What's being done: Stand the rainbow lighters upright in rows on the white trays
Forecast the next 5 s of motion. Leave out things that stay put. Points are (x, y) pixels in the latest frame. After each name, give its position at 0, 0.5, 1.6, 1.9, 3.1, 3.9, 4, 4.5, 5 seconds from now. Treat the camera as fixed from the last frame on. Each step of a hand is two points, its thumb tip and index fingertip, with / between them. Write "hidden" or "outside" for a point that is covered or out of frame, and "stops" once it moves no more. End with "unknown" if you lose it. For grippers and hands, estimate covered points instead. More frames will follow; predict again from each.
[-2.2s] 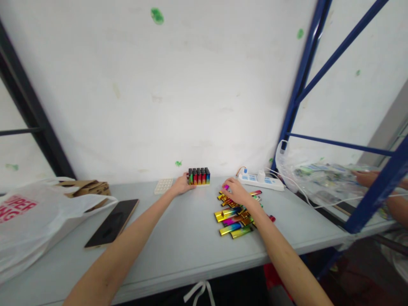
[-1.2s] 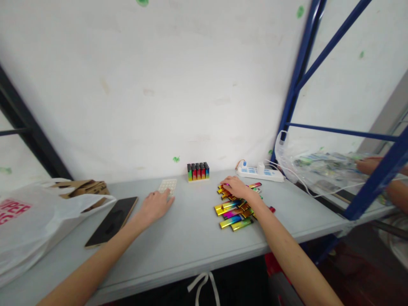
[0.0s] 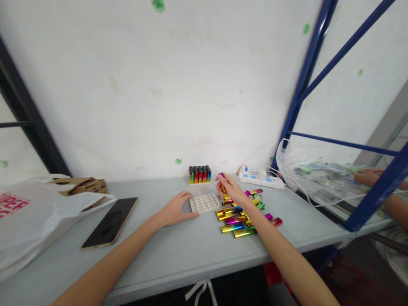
rainbow lighter: (222, 182) (219, 187) (211, 191) (200, 193) (193, 193) stops
rainbow lighter: hidden hidden hidden hidden (223, 194) (217, 178) (216, 180) (214, 185) (213, 185)
right hand: (218, 176)/(218, 182) (217, 178)/(221, 191) (210, 181)/(209, 190) (199, 191)/(199, 188) (226, 195)/(225, 196) (214, 177)/(215, 184) (215, 174)/(217, 188) (209, 183)/(216, 193) (209, 184)/(215, 195)

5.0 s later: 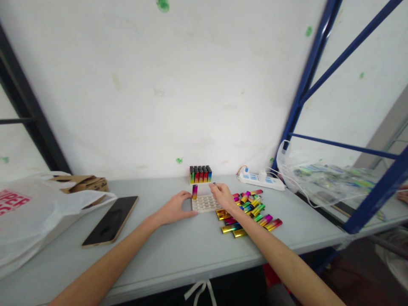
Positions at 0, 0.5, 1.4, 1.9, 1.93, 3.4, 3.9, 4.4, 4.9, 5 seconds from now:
rainbow lighter: (214, 185) (211, 185) (200, 191) stops
rainbow lighter: hidden hidden hidden hidden hidden (219, 185) (218, 186) (218, 186) (209, 189) (209, 190)
right hand: (210, 184)/(215, 195) (207, 185)/(210, 192) (200, 191)/(202, 194) (214, 193)/(214, 193) (216, 194)/(216, 193) (217, 178)/(216, 186) (212, 184)/(217, 192) (213, 184)/(217, 193) (206, 187)/(207, 193) (206, 186)/(209, 193)

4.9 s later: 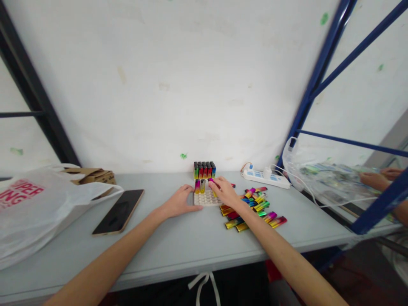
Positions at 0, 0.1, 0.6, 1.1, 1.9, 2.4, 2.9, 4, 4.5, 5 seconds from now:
rainbow lighter: hidden hidden hidden (225, 184) (221, 178) (221, 181) (218, 182) (213, 184) stops
right hand: (210, 182)/(211, 189) (210, 182)/(212, 189) (206, 188)/(209, 190) (227, 185)/(225, 184) (222, 170)/(218, 175) (220, 172)/(221, 187) unknown

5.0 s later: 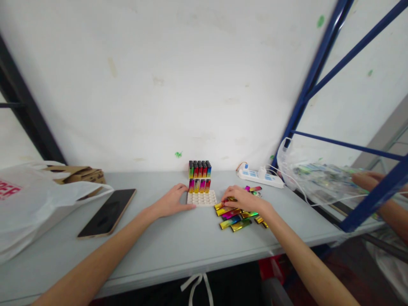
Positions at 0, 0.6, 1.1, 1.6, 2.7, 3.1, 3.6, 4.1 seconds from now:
rainbow lighter: (221, 205) (219, 172) (216, 176) (218, 179) (221, 180) (218, 178) (212, 185) (211, 184)
right hand: (225, 205)/(223, 204) (218, 166)/(217, 172) (210, 175)/(210, 179) (209, 175)/(212, 184) (212, 178)/(217, 187) (211, 178)/(212, 183) (209, 183)/(212, 187) (219, 197)/(218, 197)

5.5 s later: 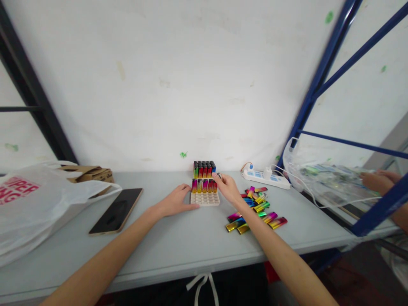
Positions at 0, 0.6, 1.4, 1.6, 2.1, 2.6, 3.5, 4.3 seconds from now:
rainbow lighter: (220, 177) (219, 180) (205, 193) (201, 190) (199, 190) (196, 189) stops
rainbow lighter: hidden hidden hidden hidden hidden (234, 196) (217, 176) (207, 183)
right hand: (213, 174)/(220, 185) (213, 178)/(220, 188) (202, 187)/(207, 193) (200, 187)/(206, 193) (198, 190)/(201, 190) (222, 201)/(221, 202) (214, 168)/(214, 178) (208, 178)/(202, 179)

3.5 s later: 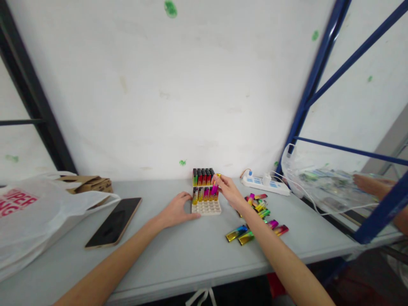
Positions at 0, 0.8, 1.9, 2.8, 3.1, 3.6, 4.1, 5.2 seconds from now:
rainbow lighter: (217, 184) (206, 191) (215, 192) (209, 193) (208, 199) (201, 196) stops
right hand: (214, 176)/(214, 185) (207, 186)/(202, 186) (208, 190)/(213, 200) (204, 191)/(204, 193) (202, 195)/(207, 200) (201, 196)/(204, 198) (203, 195)/(208, 200) (218, 180)/(219, 190)

